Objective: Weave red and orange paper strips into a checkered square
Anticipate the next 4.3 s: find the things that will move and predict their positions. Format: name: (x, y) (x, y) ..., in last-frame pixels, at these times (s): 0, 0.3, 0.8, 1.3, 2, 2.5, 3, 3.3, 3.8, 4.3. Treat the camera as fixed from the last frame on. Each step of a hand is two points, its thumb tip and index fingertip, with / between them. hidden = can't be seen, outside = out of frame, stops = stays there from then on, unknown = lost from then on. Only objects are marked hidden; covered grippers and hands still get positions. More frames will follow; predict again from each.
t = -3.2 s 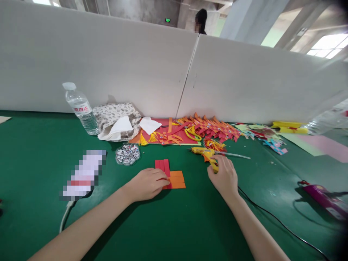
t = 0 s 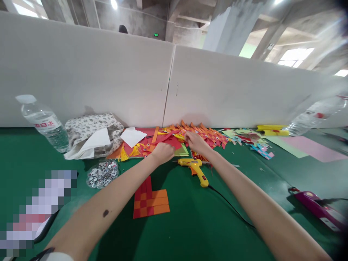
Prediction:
red paper sheet: (153, 141) (153, 141) (152, 139) (154, 140) (155, 140) (154, 140) (156, 139) (160, 138) (175, 131) (162, 135)
yellow-handled scissors: (179, 136) (179, 136) (179, 133) (178, 134) (186, 130) (196, 131) (191, 141) stops
left hand: (174, 152)/(171, 153) (175, 149)/(173, 151) (172, 142)/(171, 143) (175, 151)/(173, 150) (173, 150)/(172, 149) (172, 149)/(169, 148) (170, 150)/(167, 151) (174, 155)/(170, 151) (166, 151)/(166, 147) (164, 150)/(170, 152)
right hand: (190, 141)/(186, 141) (191, 140)/(185, 140) (187, 136)/(183, 134) (184, 138)/(181, 135) (196, 135)/(191, 135) (205, 137)/(199, 137) (191, 135)/(190, 134) (170, 139)/(175, 143) (189, 126)/(192, 130) unknown

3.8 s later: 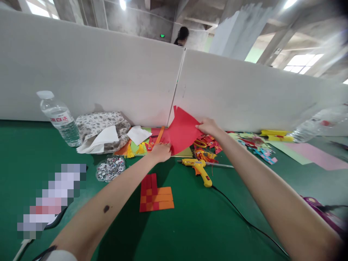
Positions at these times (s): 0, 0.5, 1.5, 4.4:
red paper sheet: (181, 132) (167, 135) (139, 141) (139, 141)
light green paper sheet: (184, 152) (184, 152) (183, 144) (173, 141)
left hand: (171, 150)/(171, 147) (170, 149)/(176, 151) (180, 156)/(177, 150) (171, 151)/(172, 151)

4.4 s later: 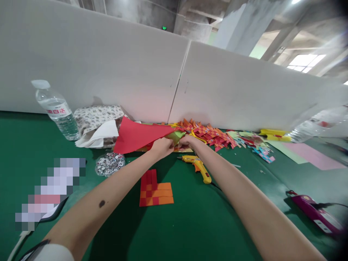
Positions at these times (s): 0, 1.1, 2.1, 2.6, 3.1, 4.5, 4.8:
orange paper sheets: (184, 150) (183, 142) (181, 139) (183, 132) (181, 127) hidden (230, 85)
light green paper sheet: (176, 137) (177, 136) (176, 135) (177, 128) (177, 127) (180, 132) (182, 137)
left hand: (172, 147)/(173, 148) (174, 145)/(173, 145) (167, 147)/(165, 146) (167, 145)/(166, 145) (170, 143)/(168, 142) (161, 148)/(166, 141) (162, 150)/(166, 146)
right hand: (172, 142)/(173, 143) (191, 138)/(192, 133) (189, 138)/(189, 127) (195, 128)/(197, 117) (189, 116)/(189, 105) unknown

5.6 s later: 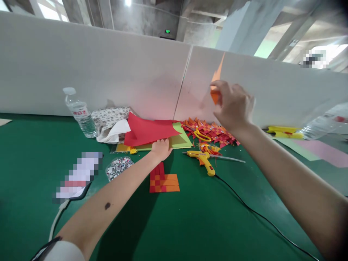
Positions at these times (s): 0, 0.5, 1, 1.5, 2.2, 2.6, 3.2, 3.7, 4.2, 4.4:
orange paper sheets: (217, 81) (156, 155) (155, 174) (162, 185) (166, 188) (165, 190) (171, 181) (169, 177) (160, 190) (161, 189)
left hand: (171, 148)/(168, 140) (139, 160)/(149, 162) (124, 163)/(137, 165) (134, 181)/(141, 170) (137, 187)/(143, 175) (142, 197)/(148, 176) (134, 176)/(137, 178) (145, 191)/(147, 182) (157, 181)/(153, 171) (156, 181)/(153, 172)
right hand: (220, 98)/(214, 86) (161, 190)/(150, 190) (178, 192)/(176, 178) (175, 175)/(177, 167) (181, 176)/(177, 168) (177, 175)/(179, 161) (184, 169)/(182, 163) (182, 166)/(187, 158) (170, 175)/(174, 163) (169, 173)/(174, 163)

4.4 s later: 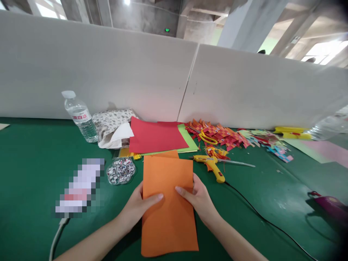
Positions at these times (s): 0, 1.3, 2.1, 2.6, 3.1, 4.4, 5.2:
orange paper sheets: (169, 203) (169, 201) (174, 208) (175, 213) (174, 215) (173, 217) (173, 207)
left hand: (164, 194)/(160, 182) (158, 186)/(161, 185) (155, 182)/(161, 181) (153, 180)/(158, 175) (152, 182)/(151, 168) (147, 173)/(152, 168) (152, 179)/(161, 181)
right hand: (178, 185)/(181, 172) (187, 177)/(193, 169) (188, 177)/(194, 168) (185, 181)/(190, 170) (183, 183)/(189, 171) (182, 184)/(187, 174) (188, 178)/(195, 173)

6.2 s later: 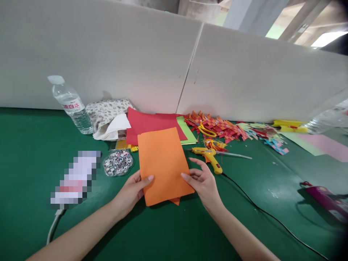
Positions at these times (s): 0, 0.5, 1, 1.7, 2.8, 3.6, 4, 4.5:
orange paper sheets: (164, 165) (165, 164) (168, 169) (171, 163) (169, 186) (165, 183) (160, 189) (160, 190)
left hand: (155, 175)/(155, 164) (154, 174)/(154, 163) (151, 170)/(156, 168) (158, 179)/(160, 171) (159, 187)/(159, 171) (157, 182)/(154, 160) (155, 182)/(159, 168) (161, 188)/(164, 171)
right hand: (183, 174)/(189, 160) (184, 174)/(185, 164) (188, 169)/(190, 158) (191, 167)/(196, 158) (182, 174)/(177, 176) (192, 182)/(184, 172) (171, 217)/(160, 188) (172, 205)/(172, 175)

